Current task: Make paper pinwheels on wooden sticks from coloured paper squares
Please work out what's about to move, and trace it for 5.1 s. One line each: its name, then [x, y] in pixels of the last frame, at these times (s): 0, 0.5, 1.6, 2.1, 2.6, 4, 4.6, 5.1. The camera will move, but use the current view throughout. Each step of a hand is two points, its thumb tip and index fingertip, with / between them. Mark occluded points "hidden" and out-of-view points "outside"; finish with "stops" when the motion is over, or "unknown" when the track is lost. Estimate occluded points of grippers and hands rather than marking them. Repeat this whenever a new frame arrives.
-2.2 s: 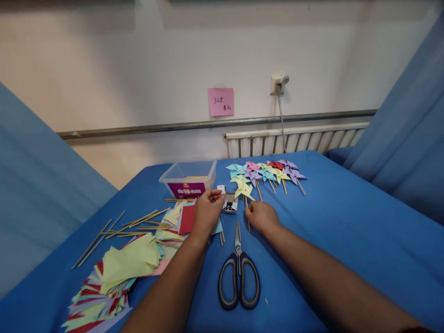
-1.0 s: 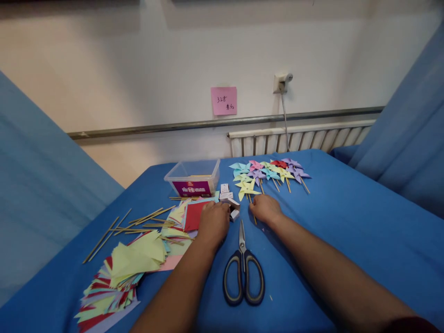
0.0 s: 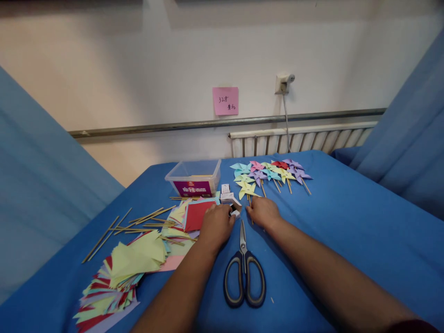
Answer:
red paper square for pinwheel: [196, 216] [196, 216] [196, 216] [196, 216] [210, 219] [207, 220] [207, 215] [207, 215]
left hand: [233, 215]/[232, 215] [234, 215]/[233, 216] [235, 216]/[234, 217] [235, 216]/[234, 217] [204, 200]/[209, 195] [206, 235]/[206, 227] [213, 226]/[206, 228] [213, 226]/[206, 228]
right hand: [248, 207]/[253, 207] [252, 209]/[254, 210] [251, 205]/[253, 206] [247, 203]/[252, 207] [255, 204]/[255, 215] [239, 234]/[242, 241] [240, 237]/[242, 242] [240, 238]/[240, 242]

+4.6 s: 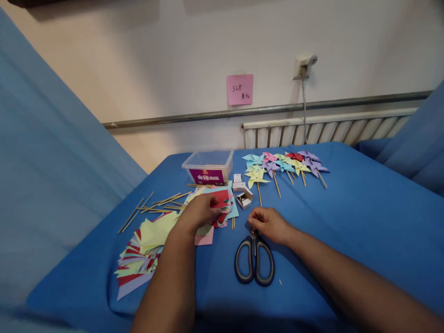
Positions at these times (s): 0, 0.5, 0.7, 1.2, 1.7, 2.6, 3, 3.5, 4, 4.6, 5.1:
red paper square for pinwheel: [219, 199] [219, 198] [219, 198] [219, 198] [212, 187] [208, 185] [212, 181] [253, 202] [255, 197] [253, 199] [252, 188]
left hand: [224, 210]/[218, 211] [225, 209]/[218, 211] [224, 208]/[220, 210] [214, 200]/[212, 211] [206, 193]/[208, 191] [205, 192]/[207, 195] [208, 185]/[210, 179] [255, 200]/[247, 183] [252, 197]/[247, 200] [250, 197]/[249, 193] [242, 191]/[245, 187]
right hand: [250, 221]/[251, 226] [250, 223]/[250, 227] [249, 223]/[250, 227] [250, 224]/[250, 228] [250, 224]/[250, 228] [249, 225]/[249, 227] [246, 216]/[247, 221] [261, 196]/[256, 194] [261, 195]/[258, 193] [264, 192]/[257, 197] [261, 193]/[261, 204]

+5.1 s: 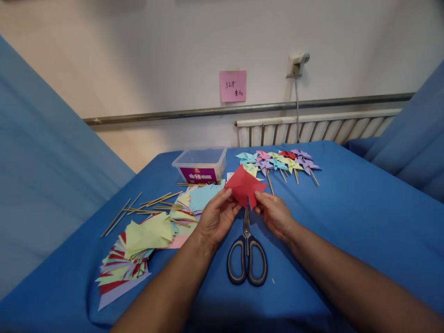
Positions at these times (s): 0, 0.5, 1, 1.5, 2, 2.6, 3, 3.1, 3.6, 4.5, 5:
red paper square for pinwheel: [245, 187] [235, 194] [236, 195] [240, 198] [240, 197] [239, 198] [239, 198] [239, 198] [250, 214] [249, 200] [244, 199]
left hand: [234, 191]/[237, 186] [232, 191]/[233, 188] [233, 193]/[235, 187] [243, 199]/[244, 192] [248, 204]/[248, 196] [248, 202]/[247, 194] [248, 202]/[246, 195] [248, 203]/[246, 196] [250, 217]/[251, 215] [250, 203]/[246, 204] [242, 199]/[240, 195]
right hand: [254, 192]/[254, 203] [252, 200]/[253, 197] [246, 209]/[243, 206] [252, 202]/[254, 208] [252, 202]/[253, 208] [252, 203]/[252, 209] [251, 204]/[252, 211] [251, 204]/[252, 206] [249, 212]/[249, 200] [250, 196]/[253, 192] [253, 197]/[258, 185]

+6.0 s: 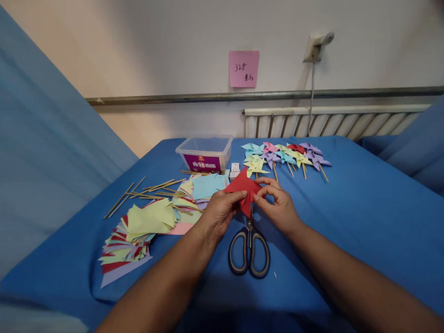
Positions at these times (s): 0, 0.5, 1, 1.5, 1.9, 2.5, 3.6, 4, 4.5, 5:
red paper square for pinwheel: [244, 191] [243, 191] [245, 191] [245, 191] [253, 205] [255, 191] [254, 194] [240, 190] [241, 193] [244, 190]
left hand: [250, 193]/[247, 192] [250, 193]/[248, 191] [252, 195]/[249, 191] [252, 195]/[249, 190] [252, 209]/[252, 208] [254, 193]/[253, 189] [254, 194]/[252, 189] [238, 187]/[237, 179] [240, 190]/[240, 181] [244, 191]/[243, 183]
right hand: [255, 196]/[257, 203] [255, 196]/[257, 201] [255, 197]/[257, 202] [254, 197]/[257, 202] [254, 202]/[254, 192] [256, 186]/[260, 184] [255, 188]/[260, 183] [256, 201]/[252, 183] [252, 201]/[248, 195] [252, 202]/[249, 201]

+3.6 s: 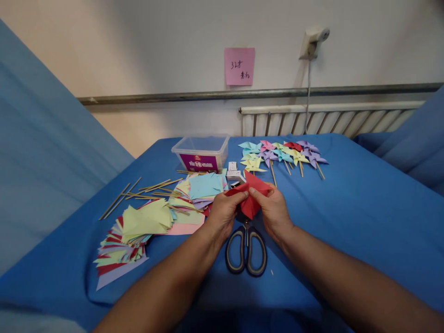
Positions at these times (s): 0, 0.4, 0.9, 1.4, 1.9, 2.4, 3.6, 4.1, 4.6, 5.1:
red paper square for pinwheel: [250, 193] [236, 189] [237, 192] [240, 190] [242, 194] [243, 195] [245, 199] [245, 199] [250, 210] [251, 192]
left hand: [250, 193]/[248, 188] [234, 187]/[233, 179] [236, 189]/[236, 181] [240, 191]/[239, 182] [246, 194]/[245, 185] [248, 195]/[246, 190] [251, 196]/[249, 191] [250, 197]/[249, 191] [251, 213]/[253, 207] [252, 197]/[250, 194]
right hand: [251, 187]/[256, 183] [252, 200]/[248, 183] [249, 201]/[244, 195] [248, 201]/[245, 201] [254, 197]/[257, 203] [255, 199]/[258, 203] [254, 200]/[257, 205] [252, 201]/[256, 206] [252, 207]/[249, 192] [252, 190]/[257, 183]

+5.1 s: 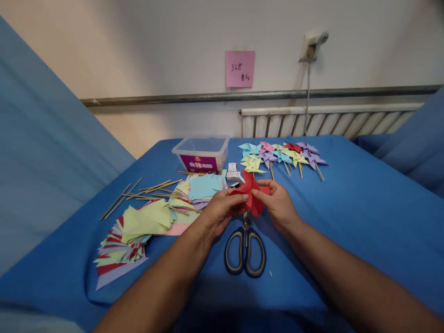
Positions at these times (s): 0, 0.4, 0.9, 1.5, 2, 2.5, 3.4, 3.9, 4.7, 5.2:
red paper square for pinwheel: [250, 192] [248, 191] [242, 190] [239, 190] [245, 192] [245, 192] [248, 196] [246, 192] [224, 181] [224, 182]
left hand: [251, 198]/[249, 195] [251, 194]/[249, 188] [241, 190]/[240, 186] [240, 190]/[238, 188] [248, 195]/[247, 192] [249, 196]/[248, 192] [251, 200]/[245, 201] unknown
right hand: [251, 191]/[256, 184] [251, 188]/[258, 184] [252, 196]/[256, 176] [246, 201]/[245, 202] [251, 196]/[255, 202] [249, 196]/[255, 203] [249, 192]/[257, 189] [252, 186]/[256, 183] [236, 189]/[232, 191] [227, 189]/[228, 192]

